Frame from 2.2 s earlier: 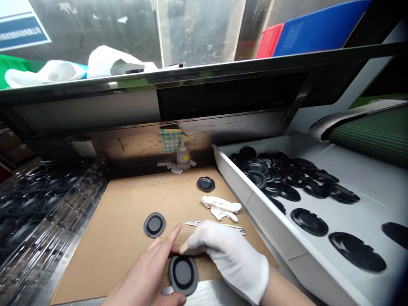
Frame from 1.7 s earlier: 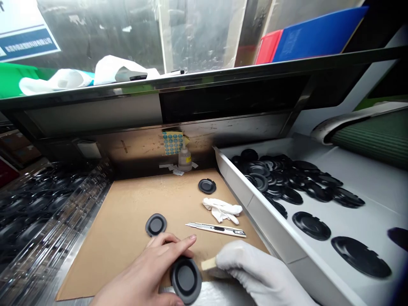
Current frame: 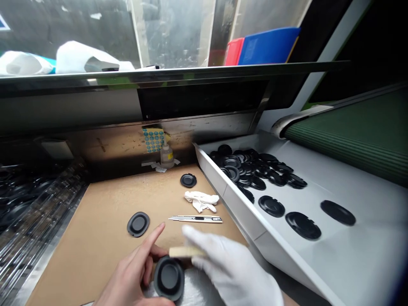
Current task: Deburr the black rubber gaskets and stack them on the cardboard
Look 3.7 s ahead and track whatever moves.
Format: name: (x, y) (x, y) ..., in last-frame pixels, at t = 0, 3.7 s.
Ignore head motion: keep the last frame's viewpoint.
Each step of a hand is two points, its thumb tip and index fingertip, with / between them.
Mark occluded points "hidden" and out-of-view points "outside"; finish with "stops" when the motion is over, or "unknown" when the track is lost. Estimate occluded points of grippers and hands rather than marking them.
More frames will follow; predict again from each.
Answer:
beige sanding pad: (186, 252) (158, 266)
left hand: (172, 302)/(162, 225) outside/(159, 221)
right hand: (185, 271)/(170, 245) (160, 267)/(159, 270)

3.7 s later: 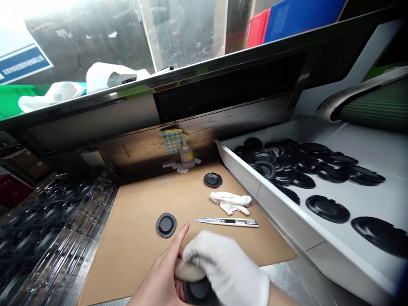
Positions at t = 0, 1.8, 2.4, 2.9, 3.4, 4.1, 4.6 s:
black oval rubber gasket: (198, 289) (201, 285) (196, 275) (193, 274) (196, 277) (199, 281) (143, 251)
beige sanding pad: (190, 271) (193, 250) (221, 249) (198, 266) (190, 283) (216, 280) (229, 243)
left hand: outside/(185, 224) outside/(186, 225) outside/(180, 222) outside/(179, 220) outside/(180, 221) outside/(184, 225) (150, 254)/(153, 214)
right hand: (193, 273)/(192, 275) (201, 269)/(190, 257) (229, 237)/(220, 245) (194, 261)/(194, 270) (194, 256)/(187, 266) (195, 282)/(190, 291) (235, 235)/(224, 233)

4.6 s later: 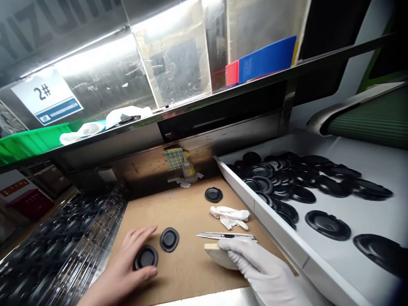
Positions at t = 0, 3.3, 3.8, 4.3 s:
black oval rubber gasket: (169, 239) (207, 305) stops
beige sanding pad: (221, 255) hidden hidden (202, 265)
left hand: (153, 265)/(157, 227) outside/(193, 241) outside/(193, 240) outside/(198, 247)
right hand: (226, 247)/(217, 245) outside (189, 289)/(183, 283) (200, 292)/(196, 280)

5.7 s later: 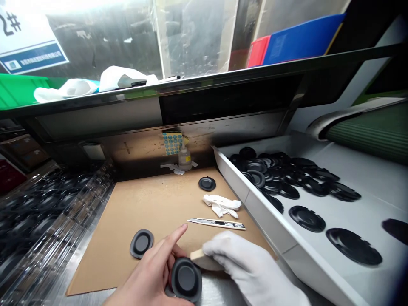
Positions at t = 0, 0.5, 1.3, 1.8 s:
black oval rubber gasket: (186, 279) (187, 285) (188, 280) (182, 267)
beige sanding pad: (205, 259) (178, 268) (176, 262) (233, 280)
left hand: outside/(184, 226) outside/(180, 225) outside/(178, 224) (177, 298)/(187, 231)
right hand: (212, 251)/(205, 262) (194, 248)/(193, 251) (192, 246)/(190, 247) (221, 212)/(211, 203)

